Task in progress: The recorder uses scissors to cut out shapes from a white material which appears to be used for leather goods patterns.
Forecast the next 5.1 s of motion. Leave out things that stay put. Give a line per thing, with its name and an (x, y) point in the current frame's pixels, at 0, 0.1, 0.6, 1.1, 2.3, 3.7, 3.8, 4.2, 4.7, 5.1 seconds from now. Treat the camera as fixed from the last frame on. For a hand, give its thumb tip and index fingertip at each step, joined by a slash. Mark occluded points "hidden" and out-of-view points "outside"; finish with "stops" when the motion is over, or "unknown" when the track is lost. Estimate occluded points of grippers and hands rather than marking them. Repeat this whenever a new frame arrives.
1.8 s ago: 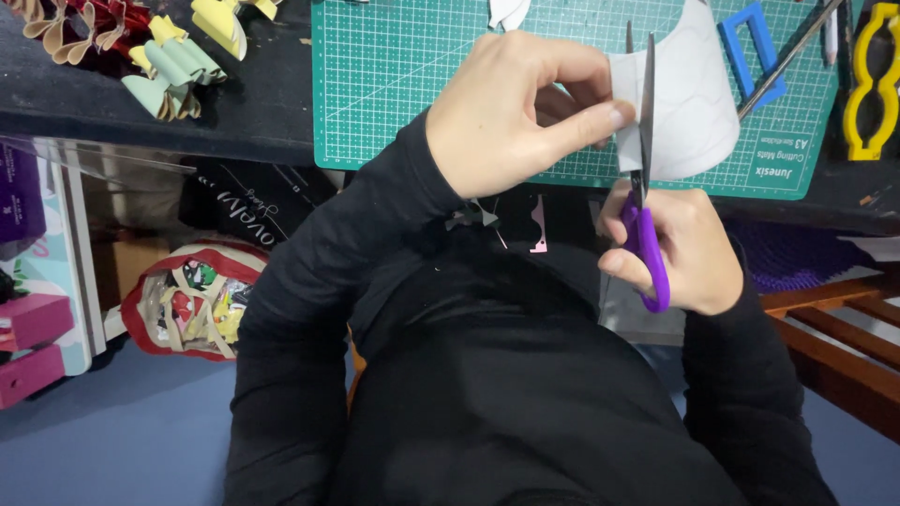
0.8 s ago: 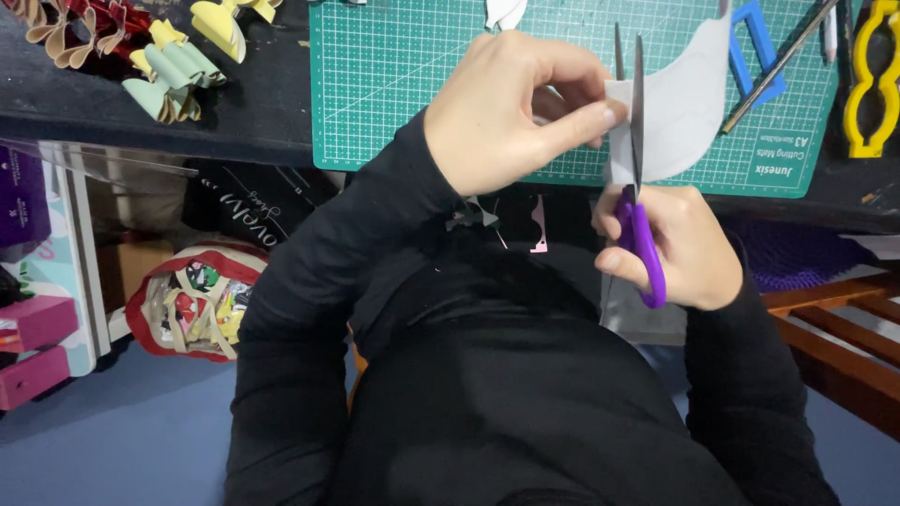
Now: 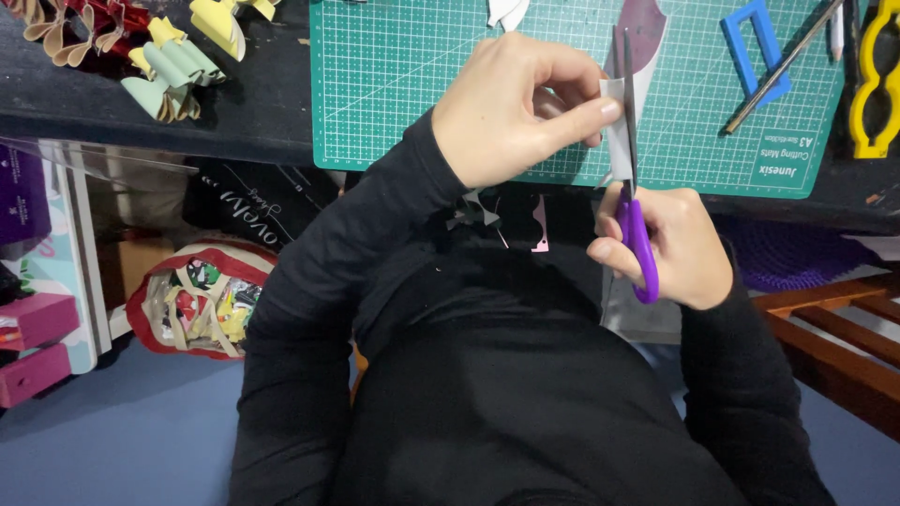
purple-handled scissors: (630, 183) (630, 182) (602, 170) (578, 158) (598, 201) (570, 222) (571, 220) (647, 174) (680, 132) (716, 136)
white sheet with traced patterns: (637, 77) (639, 77) (626, 89) (612, 101) (643, 29) stops
small white strip: hidden hidden hidden (549, 128) (555, 121) (541, 178) (537, 175) (461, 149) outside outside
left hand: (610, 106)/(602, 111) (608, 104)/(601, 108) (582, 110)/(579, 113) (551, 105)/(550, 108) (552, 127)/(559, 127) (545, 174)/(546, 179) (543, 174)/(541, 178) (473, 158)/(471, 152) outside outside
right hand: (583, 243)/(615, 241) (582, 242)/(614, 242) (566, 225)/(595, 225) (551, 211)/(572, 216) (575, 274)/(592, 247) (545, 271)/(567, 272) (546, 270)/(562, 271) (583, 219)/(599, 222) (592, 165)/(620, 161) (626, 173)/(652, 168)

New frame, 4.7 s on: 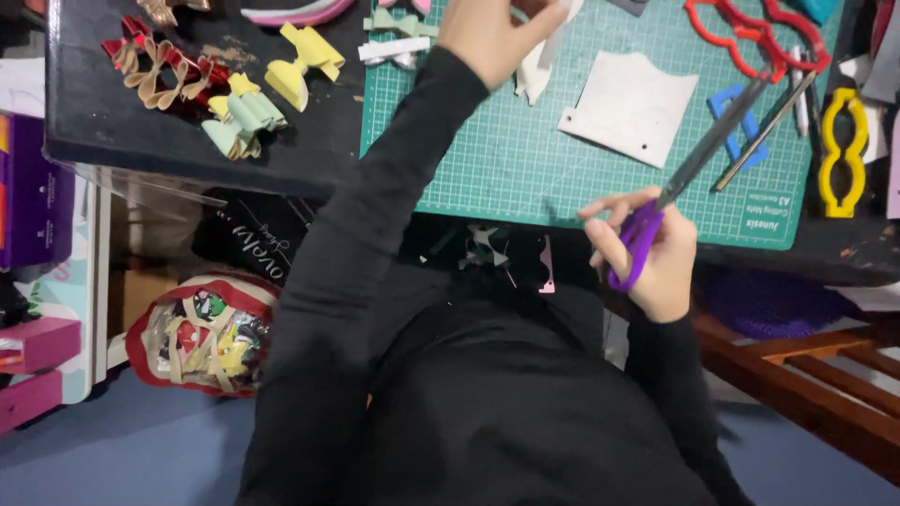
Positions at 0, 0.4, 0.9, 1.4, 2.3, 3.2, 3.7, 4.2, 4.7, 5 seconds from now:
purple-handled scissors: (664, 200) (694, 204) (699, 216) (713, 224) (714, 199) (697, 199) (591, 237) (594, 229) (599, 233) (599, 234)
white sheet with traced patterns: (630, 108) (630, 108) (630, 108) (630, 108) (634, 112) (570, 93) (567, 93) (571, 108) (576, 110) (580, 111)
small white strip: (561, 25) (585, 26) stops
left hand: (562, 10)/(538, 14) (532, 11)/outside (481, 196)/(501, 176) (589, 130)/(606, 72) (623, 123)/(617, 98) (582, 155)/(578, 146) (585, 154)/(576, 153) (588, 169)/(581, 160) (590, 174)/(583, 166) (593, 176)/(587, 163)
right hand: (590, 222)/(614, 220) (619, 229)/(641, 226) (629, 235)/(647, 234) (643, 239)/(662, 239) (650, 211)/(660, 210) (629, 224)/(651, 214) (558, 296)/(571, 273) (558, 292)/(573, 262) (561, 293)/(575, 269) (562, 293)/(576, 269)

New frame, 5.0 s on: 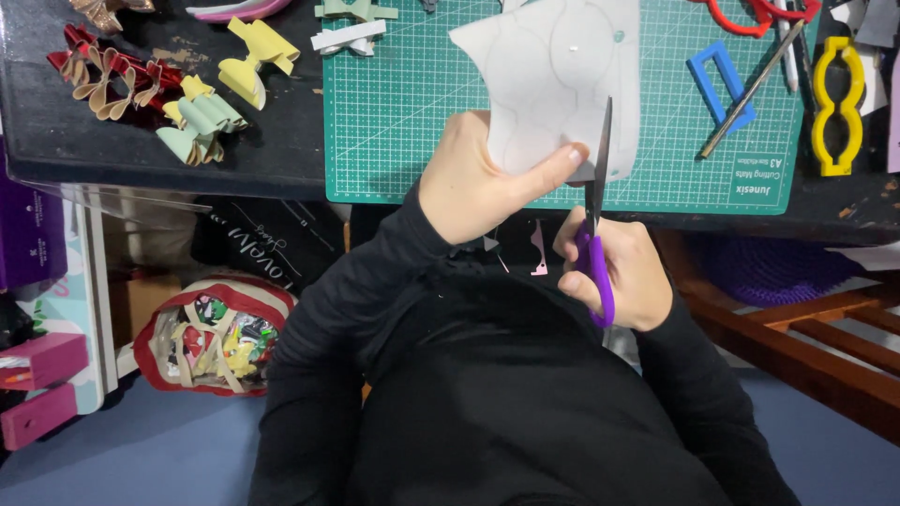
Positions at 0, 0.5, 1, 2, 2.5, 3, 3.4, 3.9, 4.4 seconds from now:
purple-handled scissors: (592, 218) (594, 221) (593, 208) (595, 209) (599, 209) (607, 216) stops
white sheet with traced patterns: (555, 87) (557, 86) (547, 103) (544, 105) (548, 106) (559, 110) (556, 108) (560, 112) (570, 111)
left hand: (577, 158)/(570, 143) (581, 162)/(579, 147) (588, 172)/(582, 160) (583, 170)/(583, 173) (582, 174)/(582, 172) (583, 189)/(577, 170) (582, 187)/(574, 169) (581, 191)/(573, 165) (583, 182)/(575, 161)
right hand: (555, 285)/(571, 255) (557, 283)/(567, 255) (561, 277)/(546, 244) (570, 279)/(555, 256) (580, 283)/(560, 255) (588, 291)/(567, 254) (596, 294)/(576, 265) (589, 297)/(593, 275) (591, 294)/(583, 262)

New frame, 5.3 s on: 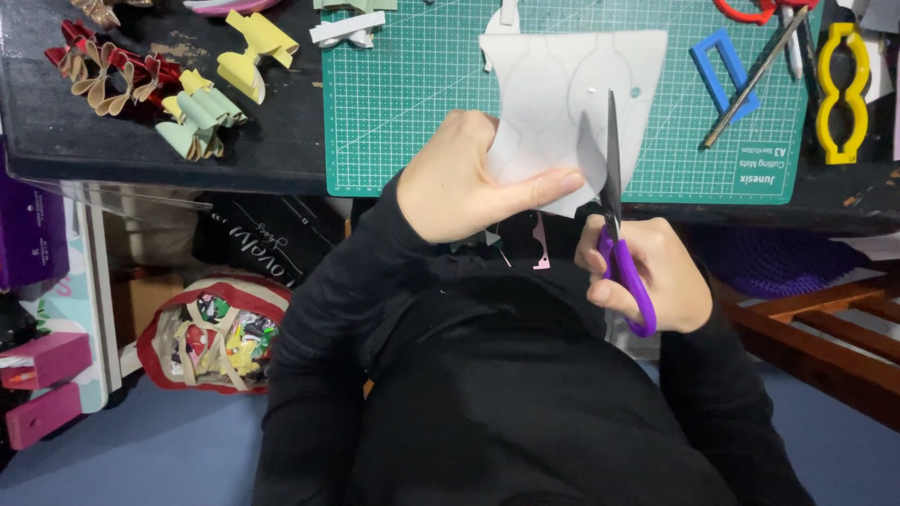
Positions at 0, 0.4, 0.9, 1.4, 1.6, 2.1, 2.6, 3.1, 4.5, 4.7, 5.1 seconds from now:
purple-handled scissors: (613, 222) (607, 225) (610, 228) (615, 232) (618, 234) (621, 237) (614, 229) (593, 218) (588, 210) (586, 210) (602, 198)
white sheet with traced patterns: (570, 115) (575, 130) (571, 128) (577, 132) (579, 132) (579, 134) (575, 139) (569, 148) (554, 157) (552, 157) (569, 169)
left hand: (569, 185)/(547, 177) (568, 201)/(552, 177) (563, 205)/(531, 182) (560, 210)/(517, 189) (558, 212)/(508, 192) (556, 218)/(522, 201) (567, 178)/(544, 179) (572, 182)/(526, 199) (566, 193)/(516, 207) (567, 169)/(552, 159) (577, 158)/(571, 145)
right hand: (583, 296)/(605, 274) (593, 305)/(598, 266) (592, 303)/(616, 270) (598, 308)/(636, 276) (602, 309)/(645, 277) (604, 307)/(650, 277) (596, 304)/(629, 273) (570, 294)/(571, 273) (559, 279)/(563, 272) (555, 277)/(560, 271) (575, 279)/(534, 221)

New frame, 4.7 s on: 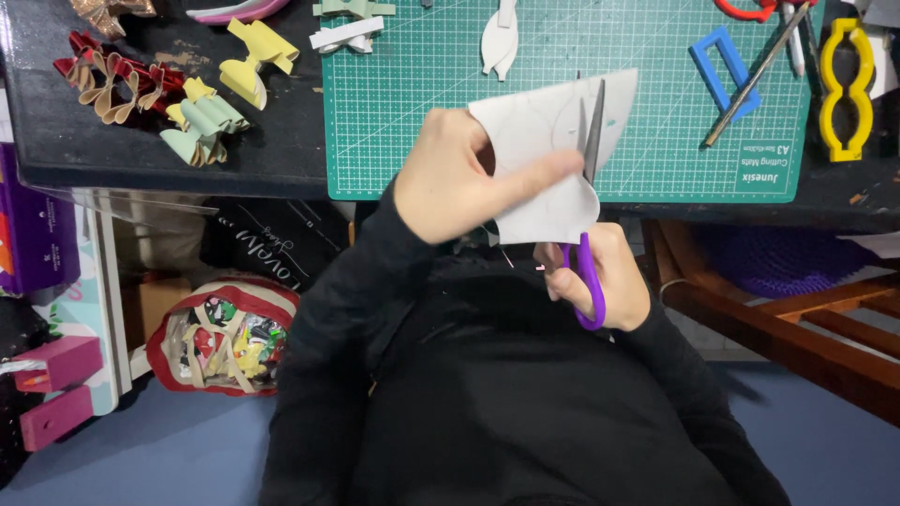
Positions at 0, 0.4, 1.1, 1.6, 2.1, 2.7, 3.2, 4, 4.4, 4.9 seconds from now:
purple-handled scissors: (588, 208) (603, 196) (607, 202) (605, 203) (607, 201) (601, 199) (597, 201) (600, 204) (600, 209) (597, 214)
white sheet with traced patterns: (551, 155) (569, 167) (577, 187) (573, 188) (577, 189) (571, 194) (565, 189) (562, 190) (556, 197) (550, 202)
left hand: (565, 167)/(552, 157) (576, 156)/(570, 143) (574, 175)/(565, 165) (572, 173)/(567, 160) (575, 177)/(569, 161) (567, 181)/(561, 164) (558, 175)/(560, 156) (576, 178)/(575, 159) (574, 181)/(573, 164) (575, 190)/(569, 183)
right hand: (556, 276)/(562, 269) (576, 278)/(536, 220) (580, 284)/(524, 222) (586, 293)/(536, 233) (578, 294)/(541, 248) (576, 288)/(529, 221) (564, 287)/(538, 216) (572, 284)/(544, 217) (569, 289)/(553, 275) (584, 294)/(553, 274)

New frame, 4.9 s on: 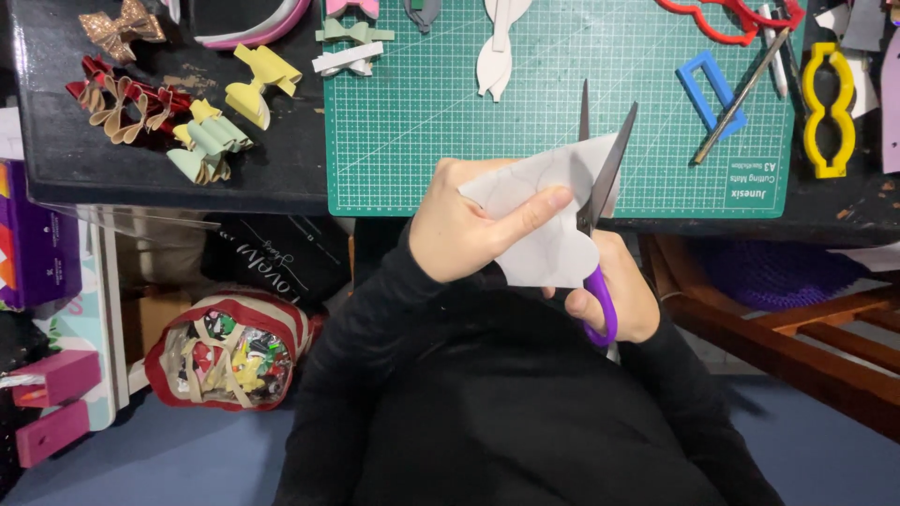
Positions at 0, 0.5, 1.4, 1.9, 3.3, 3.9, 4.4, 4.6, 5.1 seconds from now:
purple-handled scissors: (588, 225) (587, 229) (589, 228) (599, 231) (616, 241) (605, 222) (593, 221) (590, 198) (592, 160)
white sheet with traced patterns: (541, 214) (534, 215) (528, 212) (525, 214) (522, 217) (558, 236) (550, 235) (546, 210) (548, 178)
left hand: (565, 201)/(560, 195) (557, 198)/(545, 208) (563, 191)/(547, 204) (565, 196)/(549, 203) (569, 215)/(544, 221) (583, 204)/(585, 196) (574, 200)/(577, 191) (571, 173)/(572, 166) (575, 136)/(572, 130)
right hand: (575, 301)/(547, 284) (568, 299)/(559, 284) (574, 303)/(563, 262) (577, 309)/(599, 283) (596, 316)/(635, 285) (577, 307)/(557, 268) (564, 288)/(547, 266) (559, 253)/(548, 245) (556, 212)/(554, 214)

